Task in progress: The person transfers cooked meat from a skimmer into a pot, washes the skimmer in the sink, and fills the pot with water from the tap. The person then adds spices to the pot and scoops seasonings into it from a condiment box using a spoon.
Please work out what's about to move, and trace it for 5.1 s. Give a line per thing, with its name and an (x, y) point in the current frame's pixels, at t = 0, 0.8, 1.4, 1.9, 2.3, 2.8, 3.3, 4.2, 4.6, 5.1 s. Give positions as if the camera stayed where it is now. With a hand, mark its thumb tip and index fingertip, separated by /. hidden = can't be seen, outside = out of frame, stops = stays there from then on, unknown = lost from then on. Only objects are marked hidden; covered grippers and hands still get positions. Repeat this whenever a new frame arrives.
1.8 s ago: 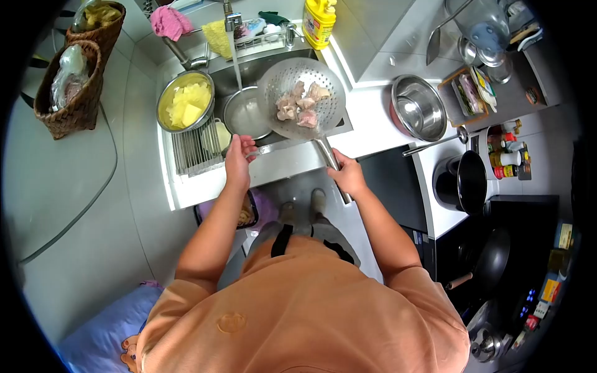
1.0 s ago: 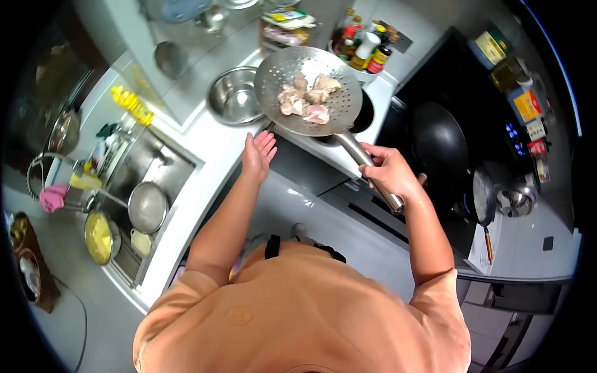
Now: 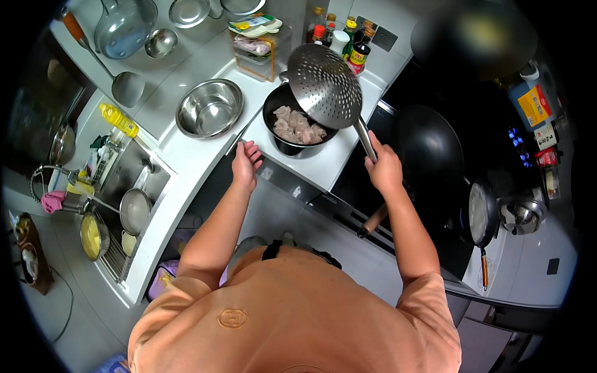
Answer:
perforated steel skimmer: (326, 90) (127, 189) (123, 184) (104, 199) (105, 192) (101, 204) (98, 217) (107, 155) (110, 152) (109, 161)
stainless steel bowl: (135, 212) (135, 212) (135, 212) (138, 220) (129, 222) (127, 222) (116, 222) (126, 189) (107, 183) (122, 202)
left hand: (239, 143)/(254, 143) (124, 239)/(127, 234) (138, 228)/(142, 227) (125, 222)/(128, 218) (123, 217)/(123, 220) (114, 222)/(116, 223) (112, 225)/(114, 224) (117, 197)/(119, 198) (120, 200)/(117, 199) (116, 211)/(118, 214)
right hand: (372, 159)/(372, 133) (175, 203)/(168, 187) (147, 204)/(151, 189) (123, 209)/(125, 202) (125, 189)/(121, 182) (121, 190)/(117, 183) (112, 203)/(111, 196) (144, 185)/(144, 172) (151, 191)/(152, 175) (152, 203)/(152, 194)

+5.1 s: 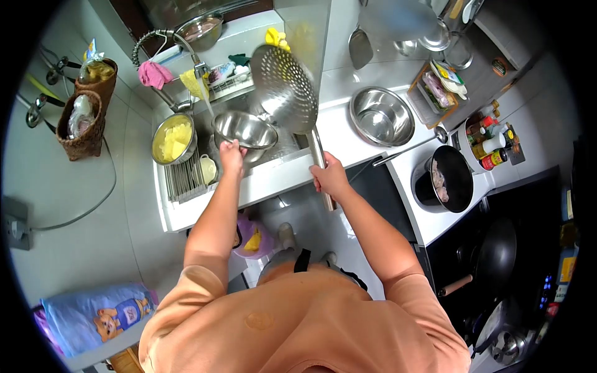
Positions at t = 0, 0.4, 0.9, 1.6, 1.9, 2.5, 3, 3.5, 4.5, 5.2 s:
perforated steel skimmer: (285, 91) (277, 154) (445, 226) (495, 362) (502, 347) (494, 346) (494, 342) (501, 341) (497, 341) (495, 344)
stainless steel bowl: (244, 133) (263, 181) (384, 221) (486, 329) (490, 324) (504, 309) stops
left hand: (237, 138)/(235, 142) (235, 189)/(243, 185) (370, 219)/(384, 220) (481, 324)/(481, 326) (485, 326)/(484, 328) (498, 317)/(499, 318) (503, 313)/(503, 314) stops
right hand: (311, 167)/(311, 158) (320, 214)/(312, 210) (430, 296)/(422, 284) outside (476, 368)/(479, 368) (476, 364)/(475, 365) (476, 361)/(474, 362) (478, 365)/(479, 363) (476, 364)/(476, 362) (477, 367)/(476, 368)

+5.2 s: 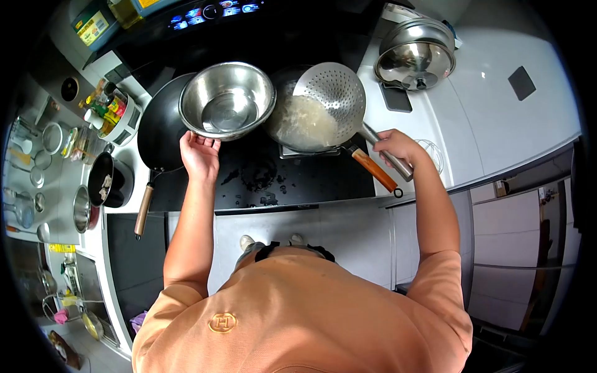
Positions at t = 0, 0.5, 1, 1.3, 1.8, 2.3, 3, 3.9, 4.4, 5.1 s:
perforated steel skimmer: (330, 105) (313, 109) (334, 75) (327, 84) (328, 84) (348, 85) (201, 112) (101, 307) (92, 286) (101, 285)
stainless steel bowl: (228, 101) (224, 99) (230, 95) (236, 96) (239, 99) (252, 103) (172, 167) (111, 327) (94, 302) (105, 305)
left hand: (188, 131)/(198, 126) (186, 130)/(197, 124) (190, 127)/(201, 121) (194, 127)/(206, 121) (199, 129)/(211, 124) (212, 129)/(224, 127) (151, 176)/(162, 169) (107, 340)/(107, 336) (91, 310)/(91, 305) (85, 307)/(89, 306)
right hand: (374, 148)/(376, 149) (343, 154)/(345, 159) (360, 143)/(358, 142) (354, 156)/(356, 147) (355, 162)/(366, 137) (356, 159)/(357, 151) (247, 187)/(239, 185) (97, 320)/(101, 319) (82, 288)/(85, 289) (91, 293)/(95, 294)

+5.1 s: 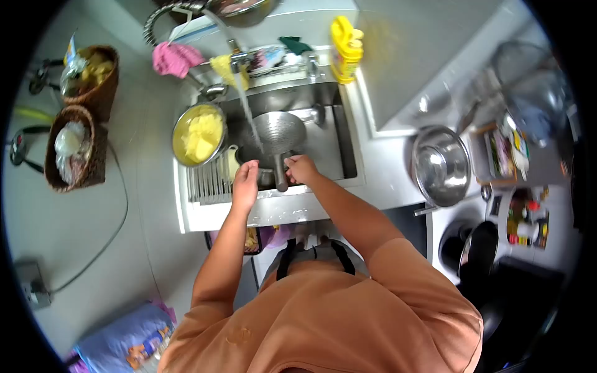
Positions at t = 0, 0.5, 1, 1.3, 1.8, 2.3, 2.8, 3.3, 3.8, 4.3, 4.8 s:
black inner pot: (469, 249) (469, 249) (469, 249) (472, 247) (474, 256) (473, 261) (471, 258) (473, 263) stops
cooked meat pieces: (467, 249) (467, 249) (467, 249) (465, 252) (475, 256) (469, 265) (467, 260) (467, 264) (469, 271) (469, 271) hidden
left hand: (254, 164)/(258, 164) (386, 195)/(385, 193) (459, 251)/(450, 249) (472, 231)/(461, 230) (500, 232)/(487, 235) (487, 246)/(476, 252) (483, 241)/(470, 246) (483, 259)/(487, 247) outside outside outside/(408, 370)
right hand: (284, 158)/(285, 169) (416, 224)/(407, 230) (466, 302)/(466, 298) (485, 277)/(483, 275) (490, 277)/(485, 278) (491, 284)/(488, 280) (493, 281)/(490, 277) (479, 304)/(486, 299) outside (396, 372)/outside (401, 367)/(401, 360)

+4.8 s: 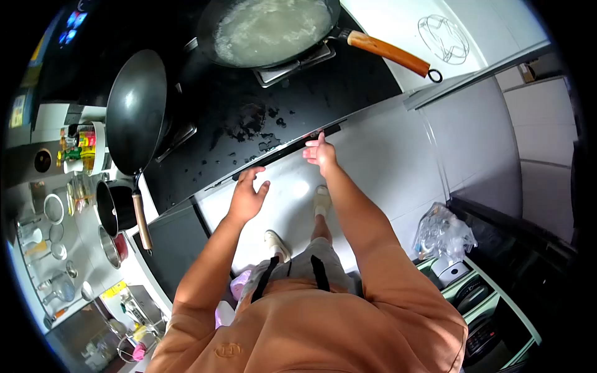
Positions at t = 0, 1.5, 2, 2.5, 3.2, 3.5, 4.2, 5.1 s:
black inner pot: (115, 206) (112, 207) (117, 211) (127, 298) (147, 319) stops
cooked meat pieces: hidden (114, 213) (120, 220) (129, 302) (147, 321) stops
left hand: (268, 185)/(263, 170) (102, 238)/(106, 238) (101, 248)/(109, 246) (131, 327)/(136, 323) (151, 340)/(157, 338) stops
right hand: (322, 133)/(306, 144) (103, 199)/(105, 185) (92, 201)/(95, 196) (104, 287)/(105, 283) (129, 313)/(131, 311) stops

